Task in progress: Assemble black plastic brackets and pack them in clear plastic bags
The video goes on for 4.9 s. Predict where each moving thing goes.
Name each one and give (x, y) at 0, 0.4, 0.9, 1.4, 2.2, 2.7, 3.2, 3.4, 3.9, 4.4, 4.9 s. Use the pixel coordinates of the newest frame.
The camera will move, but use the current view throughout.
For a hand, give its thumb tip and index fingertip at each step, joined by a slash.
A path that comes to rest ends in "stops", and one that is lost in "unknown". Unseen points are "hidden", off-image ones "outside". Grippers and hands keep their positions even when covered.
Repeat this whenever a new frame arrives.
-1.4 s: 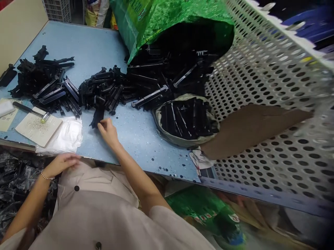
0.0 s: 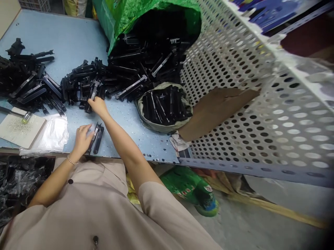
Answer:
black plastic bracket: (93, 94) (81, 123) (79, 129) (89, 138) (92, 139) stops
black plastic bracket: hidden hidden hidden (100, 95) (85, 126) (79, 134) (82, 139) (84, 143) stops
black plastic bracket: hidden hidden hidden hidden hidden hidden (84, 93) (88, 97) (84, 126) (85, 134) (86, 142)
black plastic bracket: hidden hidden hidden hidden hidden hidden hidden hidden (84, 102) (84, 102) (74, 106)
left hand: (93, 131)/(92, 124) (85, 123)/(81, 112) (79, 123)/(77, 116) (86, 129)/(85, 127) (89, 124)/(85, 114) (78, 131)/(76, 133) (81, 127)/(82, 123) (75, 117)/(79, 115) (86, 128)/(81, 112) unknown
right hand: (88, 99)/(91, 104) (89, 122)/(88, 122) (83, 141)/(87, 144) (103, 102)/(102, 98) (89, 118)/(92, 121) (81, 104)/(86, 104) (79, 95)/(85, 93) (93, 98)/(91, 99) (90, 109)/(91, 113) (79, 136)/(85, 137) (80, 116)/(80, 105)

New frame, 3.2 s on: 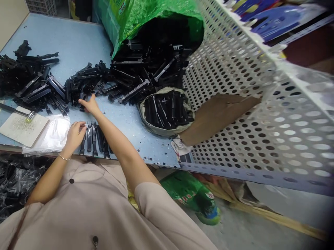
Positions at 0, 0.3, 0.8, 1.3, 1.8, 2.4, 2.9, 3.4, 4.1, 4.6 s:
black plastic bracket: (86, 139) (111, 140) stops
black plastic bracket: (88, 94) (92, 99) (87, 126) (90, 130) (92, 132) stops
black plastic bracket: hidden hidden (88, 103) (88, 103) (78, 107) (75, 137) (72, 135) (81, 135) (90, 135) (72, 133)
left hand: (83, 128)/(84, 124) (78, 117)/(82, 115) (89, 128)/(84, 113) unknown
right hand: (83, 96)/(88, 94) (96, 99)/(94, 101) (94, 110)/(94, 114) (81, 136)/(86, 138) (83, 117)/(84, 106) (85, 121)/(88, 126) (81, 133)/(86, 137) (87, 140)/(89, 140) (93, 148)/(92, 143) (80, 143)/(78, 140)

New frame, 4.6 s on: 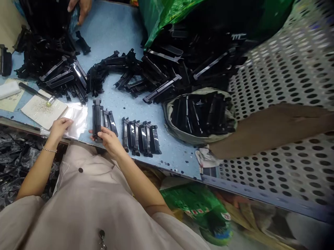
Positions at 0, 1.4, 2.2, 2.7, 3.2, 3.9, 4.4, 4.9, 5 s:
black plastic bracket: (110, 122) (110, 122) (110, 122) (110, 122) (109, 124) (93, 128) (95, 127) (90, 130) (83, 135)
black plastic bracket: (98, 120) (75, 127) (69, 122) hidden hidden hidden hidden hidden hidden
clear plastic bag: (75, 119) (69, 116) (76, 119) hidden hidden hidden hidden hidden hidden
left hand: (74, 121)/(71, 123) (62, 123)/(65, 110) (79, 145)/(85, 131) unknown
right hand: (97, 133)/(95, 130) (87, 133)/(82, 135) (80, 136)/(83, 132) (77, 139)/(76, 137) (110, 128)/(111, 124) (90, 135)/(89, 133) (89, 134)/(89, 132) (87, 137)/(87, 137) (84, 140)/(83, 139)

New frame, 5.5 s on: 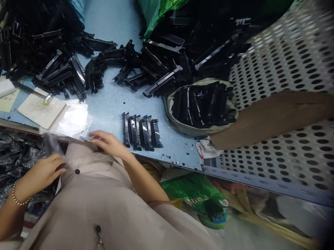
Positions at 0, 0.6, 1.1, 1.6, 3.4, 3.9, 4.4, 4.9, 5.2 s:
black plastic bracket: (129, 131) (117, 127) (99, 126) (97, 118) hidden hidden hidden hidden hidden
clear plastic bag: hidden hidden hidden hidden (98, 118) (102, 111) (103, 108) (110, 116) (112, 110)
left hand: (64, 166)/(67, 162) (70, 147)/(68, 149) (80, 125)/(77, 126) (77, 123)/(73, 124) unknown
right hand: (96, 139)/(91, 134) (119, 134)/(119, 126) (97, 134)/(97, 133) (95, 127)/(93, 124) (109, 118)/(111, 117) (108, 119)/(113, 113) (109, 118)/(109, 118) (124, 121)/(122, 122) (141, 138)/(141, 131)

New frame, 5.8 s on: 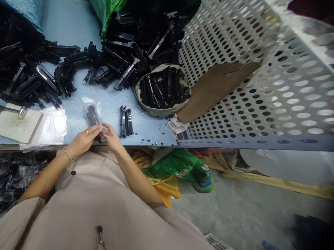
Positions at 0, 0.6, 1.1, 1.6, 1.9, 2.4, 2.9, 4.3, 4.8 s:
black plastic bracket: (126, 122) (126, 122) (124, 119) (121, 122) (97, 123) (75, 126) (58, 122) hidden hidden
black plastic bracket: (95, 123) (92, 118) (40, 184) hidden hidden hidden hidden hidden hidden
clear plastic bag: (93, 115) (91, 115) (47, 180) hidden hidden hidden hidden hidden hidden
clear plastic bag: hidden hidden hidden hidden (55, 123) (55, 125) (51, 130) hidden hidden
black plastic bracket: hidden hidden hidden hidden hidden hidden hidden (57, 83) (60, 129)
left hand: (89, 135)/(101, 126) (88, 143)/(91, 134) (43, 188)/(41, 187) unknown
right hand: (98, 132)/(100, 125) (93, 128)/(97, 125) (117, 123)/(114, 120) (123, 127)/(123, 126) (102, 129)/(100, 126) (81, 131)/(80, 132) (61, 126)/(62, 127) (57, 100)/(60, 99) (74, 129)/(75, 133)

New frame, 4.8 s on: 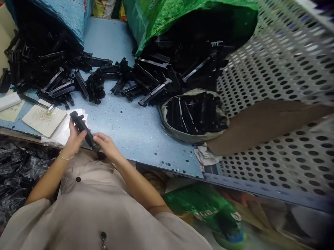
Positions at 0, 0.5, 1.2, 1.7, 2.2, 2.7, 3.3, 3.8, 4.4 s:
black plastic bracket: (85, 131) (103, 129) (123, 142) stops
black plastic bracket: hidden hidden (101, 86) (102, 112) (102, 126) (101, 129) (100, 126) (99, 127) (100, 132)
left hand: (83, 133)/(79, 122) (106, 124)/(102, 113) (110, 127)/(110, 120) (106, 110)/(106, 111) (109, 127)/(107, 120) (110, 128)/(100, 110) (108, 124)/(101, 109) (106, 122)/(103, 114) (101, 130)/(101, 125)
right hand: (95, 133)/(93, 137) (107, 131)/(106, 132) (105, 91)/(104, 90) (117, 117)/(114, 111) (109, 117)/(108, 116) (109, 116)/(110, 122) (110, 114)/(106, 119) (108, 112)/(107, 119) (108, 112)/(109, 111)

